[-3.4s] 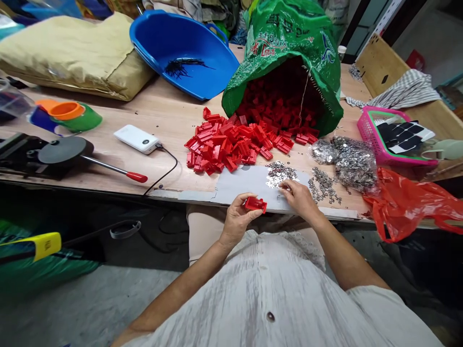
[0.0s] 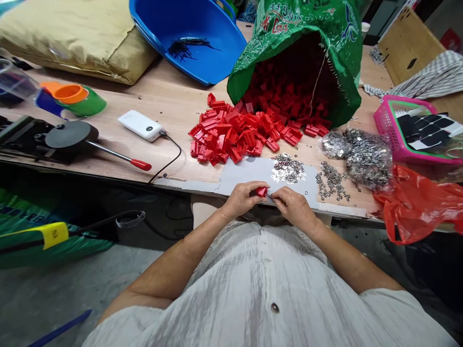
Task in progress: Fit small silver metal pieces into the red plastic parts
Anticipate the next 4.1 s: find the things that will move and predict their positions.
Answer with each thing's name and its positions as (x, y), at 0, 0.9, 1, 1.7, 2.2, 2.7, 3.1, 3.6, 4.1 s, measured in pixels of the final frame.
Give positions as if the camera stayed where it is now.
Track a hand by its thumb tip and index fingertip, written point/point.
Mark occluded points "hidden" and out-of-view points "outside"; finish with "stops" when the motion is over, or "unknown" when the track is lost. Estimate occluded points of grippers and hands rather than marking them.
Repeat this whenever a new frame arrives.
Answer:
red plastic part: (262, 192) (261, 198) (265, 202) (265, 200) (264, 195) (263, 194) (263, 195) (264, 197) (266, 200)
left hand: (267, 200)/(271, 188) (265, 195)/(263, 195) (263, 193)/(258, 201) (259, 190)/(258, 198) (259, 194)/(255, 199) (259, 189)/(251, 197) (258, 191)/(252, 199) (257, 188)/(259, 190) (258, 191)/(262, 195)
right hand: (275, 199)/(269, 199) (278, 206)/(269, 190) (274, 207)/(266, 193) (273, 203)/(264, 193) (272, 204)/(264, 186) (272, 204)/(264, 185) (273, 205)/(263, 186) (276, 206)/(267, 190) (275, 204)/(268, 195)

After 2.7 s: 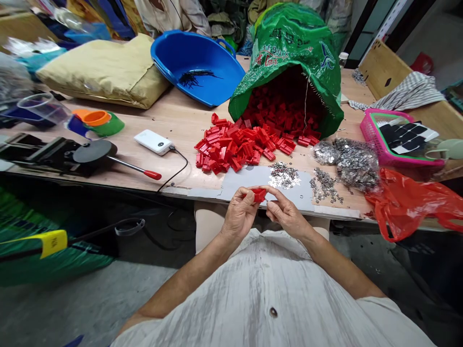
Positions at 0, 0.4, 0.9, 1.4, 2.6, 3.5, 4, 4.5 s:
red plastic part: hidden hidden hidden hidden hidden hidden (245, 185) (249, 194)
left hand: (255, 190)/(249, 197) (254, 192)/(249, 199) (254, 191)/(256, 192) (256, 194)/(258, 197) (270, 218)/(272, 217) (238, 171)/(237, 165) (242, 188)/(243, 178) (257, 197)/(252, 191)
right hand: (267, 203)/(260, 188) (268, 205)/(260, 189) (271, 205)/(263, 192) (270, 204)/(265, 197) (286, 187)/(283, 188) (284, 185)/(283, 185) (282, 184)/(279, 184) (279, 184)/(279, 184)

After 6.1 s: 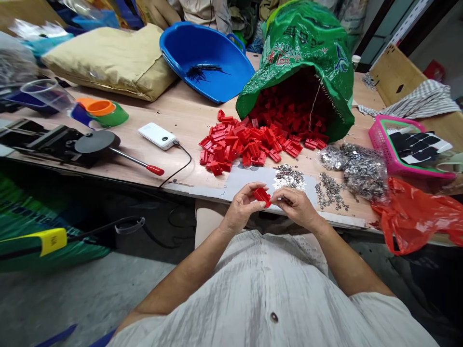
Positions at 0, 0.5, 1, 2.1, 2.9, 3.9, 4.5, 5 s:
red plastic part: (262, 197) (265, 197) (268, 199) (265, 196) (274, 188) (274, 202) stops
left hand: (266, 203)/(264, 186) (267, 201)/(269, 185) (269, 203)/(272, 188) (267, 201)/(266, 185) (276, 190)/(272, 180) (279, 209)/(279, 197) (279, 210)/(277, 197) (281, 215)/(277, 201)
right hand: (275, 201)/(271, 204) (274, 206)/(272, 208) (275, 208)/(273, 212) (311, 189)/(307, 188) (324, 207)/(323, 208) (283, 201)/(277, 203) (282, 201)/(286, 201) (280, 205)/(287, 204)

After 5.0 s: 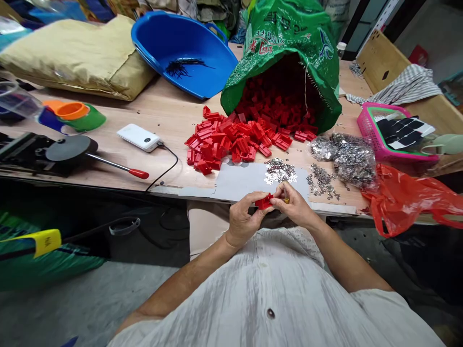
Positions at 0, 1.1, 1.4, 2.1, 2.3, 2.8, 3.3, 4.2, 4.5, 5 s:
red plastic part: (264, 201) (247, 203) (248, 203) (254, 202) (256, 204) (253, 196) (254, 197) (248, 195) (254, 202) (254, 204)
left hand: (272, 209)/(267, 196) (248, 208)/(243, 196) (249, 208)/(244, 194) (256, 207)/(255, 190) (258, 209)/(258, 192) (259, 202)/(260, 191) (259, 203)/(262, 192) (255, 197)/(252, 187) (251, 193)/(248, 201) (250, 197)/(249, 204)
right hand: (271, 199)/(278, 199) (268, 198)/(268, 199) (267, 197)/(267, 199) (261, 213)/(261, 212) (264, 211)/(268, 206) (270, 202)/(263, 196) (267, 202)/(262, 202) (270, 201)/(262, 194) (263, 207)/(254, 196) (264, 197)/(254, 195)

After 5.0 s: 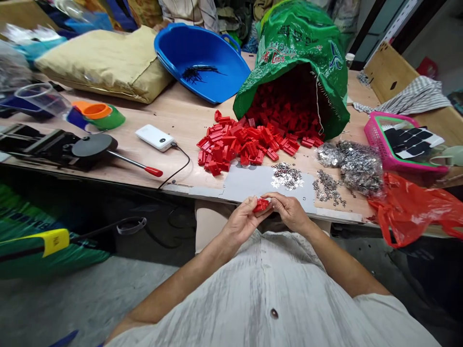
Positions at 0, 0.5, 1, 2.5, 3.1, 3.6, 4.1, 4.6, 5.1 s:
red plastic part: hidden hidden (255, 157) (263, 199) (266, 204) (267, 206) (269, 206) (267, 204) (269, 207)
left hand: (258, 198)/(257, 205) (261, 216)/(260, 213) (259, 209)/(263, 206) (270, 206)/(266, 194) (263, 199)/(273, 191) (266, 201)/(273, 199) (266, 201)/(276, 193) (265, 199)/(273, 189) (267, 201)/(275, 193)
right hand: (272, 199)/(261, 196) (258, 161)/(262, 153) (254, 153)/(255, 155) (318, 176)/(317, 174) (279, 198)/(273, 200) (279, 203)/(266, 203) (279, 200)/(284, 205) stops

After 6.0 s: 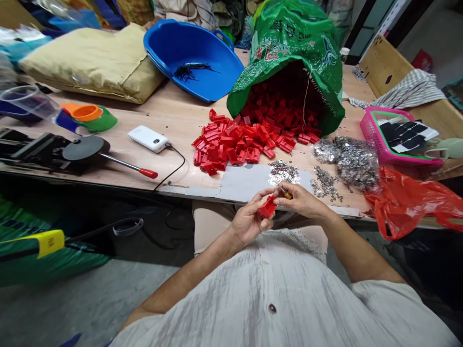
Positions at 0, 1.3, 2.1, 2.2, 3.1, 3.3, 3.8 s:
red plastic part: (268, 207) (266, 209) (255, 196) (254, 196) (260, 196) stops
small yellow-handled tool: (287, 194) (285, 206) (277, 174) (279, 174) (279, 190) (283, 189) hidden
left hand: (267, 200)/(272, 191) (266, 215)/(265, 203) (258, 201)/(254, 187) (260, 200)/(254, 189) (267, 201)/(263, 191) (267, 200)/(260, 189) (264, 199)/(266, 190)
right hand: (273, 200)/(278, 199) (276, 212)/(274, 206) (271, 178)/(270, 178) (269, 178)/(268, 176) (266, 190)/(269, 190) (272, 189)/(271, 190) (274, 201)/(270, 197)

